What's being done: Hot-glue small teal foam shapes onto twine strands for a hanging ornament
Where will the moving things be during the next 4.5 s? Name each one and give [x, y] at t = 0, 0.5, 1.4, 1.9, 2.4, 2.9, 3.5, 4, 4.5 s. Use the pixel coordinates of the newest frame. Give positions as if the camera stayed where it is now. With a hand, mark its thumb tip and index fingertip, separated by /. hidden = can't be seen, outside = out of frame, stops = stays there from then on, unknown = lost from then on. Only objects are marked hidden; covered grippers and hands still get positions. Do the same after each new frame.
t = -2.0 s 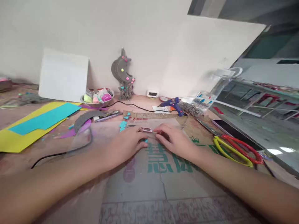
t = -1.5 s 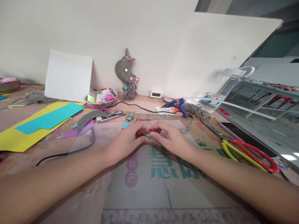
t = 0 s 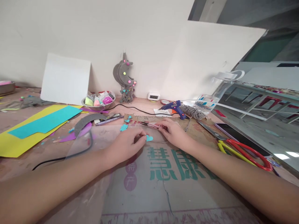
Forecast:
teal foam heart: [149, 138] [149, 132] [150, 133] [148, 131] [146, 128] [146, 128] [147, 127] [147, 132] [147, 132]
pink thread snips: [150, 125] [147, 127] [147, 129] [147, 132] [148, 132] [149, 133] [152, 133] [146, 136] [149, 136]
left hand: [146, 136]/[145, 143] [145, 131]/[146, 136] [147, 132]/[148, 138] [145, 130]/[147, 134] [143, 128]/[144, 133] [143, 127]/[144, 133] [145, 128]/[146, 134] [146, 132]/[145, 140] [145, 132]/[145, 139]
right hand: [160, 127]/[154, 125] [154, 133]/[152, 134] [152, 135]/[150, 136] [155, 138]/[154, 139] [153, 131]/[149, 129] [152, 135]/[148, 135] [154, 130]/[152, 131] [152, 141]/[150, 140] [157, 136]/[155, 137]

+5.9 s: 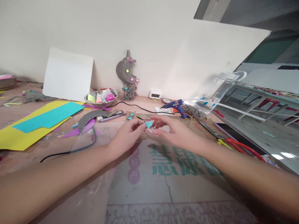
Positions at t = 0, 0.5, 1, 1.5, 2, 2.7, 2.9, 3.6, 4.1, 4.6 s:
teal foam heart: [149, 124] [143, 121] [146, 121] [150, 129] [147, 124] [148, 125] [148, 125] [148, 124] stops
pink thread snips: [149, 128] [153, 119] [156, 119] stops
blue hot glue gun: [175, 105] [175, 105] [175, 105] [175, 105] [175, 105] [176, 105] [175, 105] [168, 96] [176, 125] [173, 129]
left hand: [146, 125]/[147, 129] [137, 119]/[138, 126] [144, 121]/[143, 127] [148, 128]/[145, 135] [144, 123]/[142, 130] [146, 123]/[145, 130] [147, 124]/[145, 131] [146, 123]/[143, 131] [145, 124]/[140, 131] [142, 123]/[139, 130]
right hand: [154, 131]/[149, 120] [158, 119]/[156, 115] [155, 130]/[152, 132] [159, 132]/[155, 134] [155, 137]/[151, 139] [181, 111]/[185, 109] [174, 111]/[176, 110] [166, 104]/[164, 106] [169, 130]/[169, 133] [168, 134]/[167, 136]

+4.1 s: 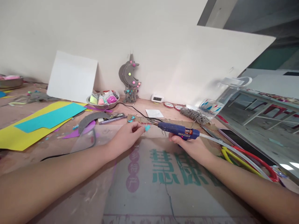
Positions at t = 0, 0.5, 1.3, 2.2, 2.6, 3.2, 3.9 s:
blue hot glue gun: [178, 130] [174, 134] [174, 135] stops
right hand: [171, 135]/[170, 138] [169, 139]/[168, 141] stops

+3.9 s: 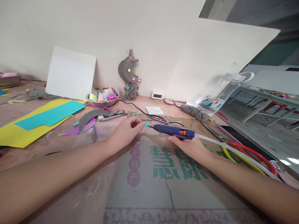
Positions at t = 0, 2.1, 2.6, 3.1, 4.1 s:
blue hot glue gun: [173, 131] [165, 106] [165, 113] [166, 114] [170, 99]
right hand: [167, 135]/[166, 133] [168, 115]/[169, 115] [152, 136]/[152, 138] [177, 118]/[170, 112] [176, 105]/[173, 106]

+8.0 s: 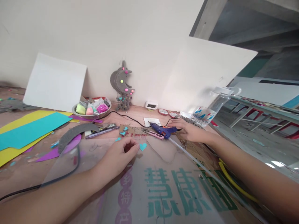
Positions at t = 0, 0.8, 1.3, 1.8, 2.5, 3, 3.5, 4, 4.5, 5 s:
teal foam heart: [143, 147] [143, 146] [143, 147] [143, 146] [142, 147] [142, 148] [146, 156] [147, 158] [145, 153] [137, 137]
blue hot glue gun: [164, 131] [163, 114] [162, 116] [162, 117] stops
left hand: [139, 145]/[136, 152] [140, 145]/[136, 151] [141, 146]/[136, 152] [140, 145]/[136, 151] [140, 145]/[136, 151] [141, 147]/[136, 153] [142, 154]/[140, 160] [142, 156]/[140, 162] [141, 151]/[138, 157] [134, 138]/[132, 145]
right hand: [178, 133]/[166, 128] [172, 121]/[164, 118] [169, 124]/[164, 119] [172, 127]/[168, 119] [156, 153]/[155, 156] [158, 167]/[148, 162] [153, 166]/[154, 168] [153, 158]/[154, 157] [151, 161]/[152, 149] [153, 161]/[149, 162]

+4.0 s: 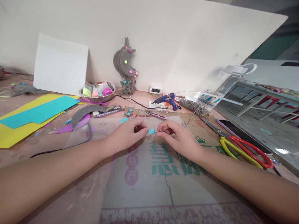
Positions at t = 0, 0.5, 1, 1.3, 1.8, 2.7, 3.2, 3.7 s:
teal foam heart: [152, 132] [151, 128] [142, 114] [147, 120] [153, 130] [152, 132] [152, 133] [154, 134]
left hand: [147, 130]/[146, 136] [147, 126]/[144, 132] [140, 114]/[138, 122] [145, 119]/[143, 124] [148, 128]/[147, 134] [148, 130]/[146, 135] [148, 131]/[147, 136] [149, 132]/[148, 138]
right hand: [157, 133]/[158, 132] [156, 135]/[157, 126] [158, 135]/[154, 137] [158, 138]/[152, 139] [161, 135]/[157, 135] [161, 135]/[156, 133] [164, 136]/[154, 135] [160, 133]/[155, 129]

